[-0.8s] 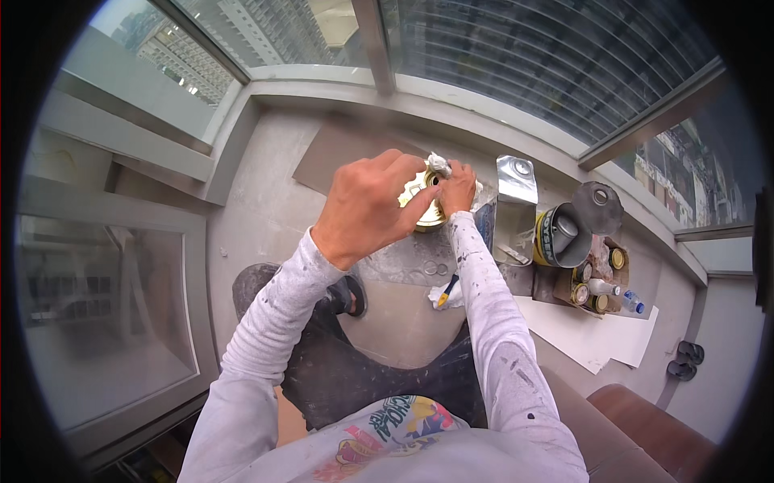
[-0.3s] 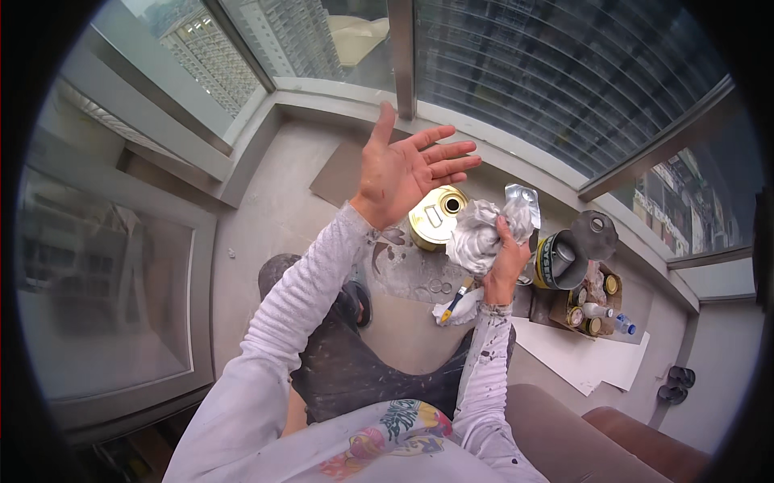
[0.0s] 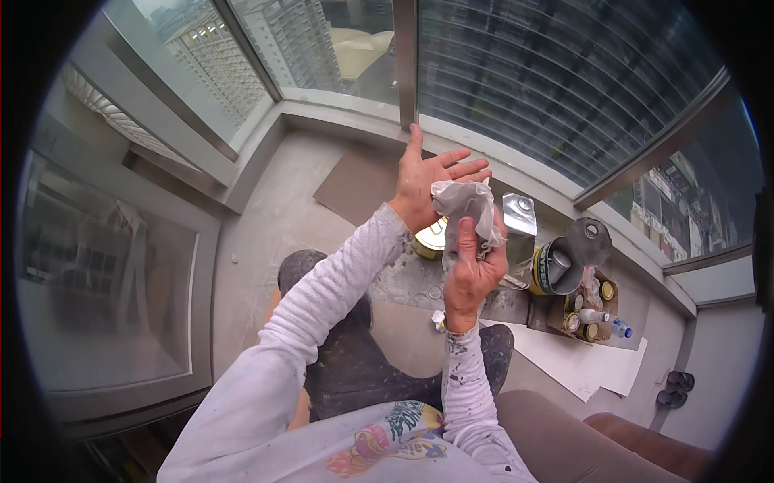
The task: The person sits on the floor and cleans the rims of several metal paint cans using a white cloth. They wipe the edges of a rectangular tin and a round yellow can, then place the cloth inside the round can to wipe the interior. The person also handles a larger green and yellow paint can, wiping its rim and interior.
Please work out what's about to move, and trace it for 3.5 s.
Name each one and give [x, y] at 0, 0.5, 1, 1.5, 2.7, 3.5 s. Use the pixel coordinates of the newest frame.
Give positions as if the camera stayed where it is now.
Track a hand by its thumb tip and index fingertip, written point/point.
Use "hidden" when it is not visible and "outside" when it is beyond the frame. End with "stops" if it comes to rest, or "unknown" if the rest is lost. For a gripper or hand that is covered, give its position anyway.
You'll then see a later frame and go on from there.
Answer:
crumpled white cloth: [467, 210] [434, 193] [474, 246] [477, 196] [486, 234] [486, 243]
left hand: [410, 126]/[466, 155] [455, 163]/[468, 179] [455, 159]/[471, 187] [478, 213]/[478, 190] [483, 217]/[477, 200] [485, 228]/[478, 212]
right hand: [459, 223]/[478, 202] [429, 208]/[439, 192] [508, 217]/[484, 212] [551, 239]/[497, 204] [493, 252]/[470, 223] [545, 259]/[502, 205]

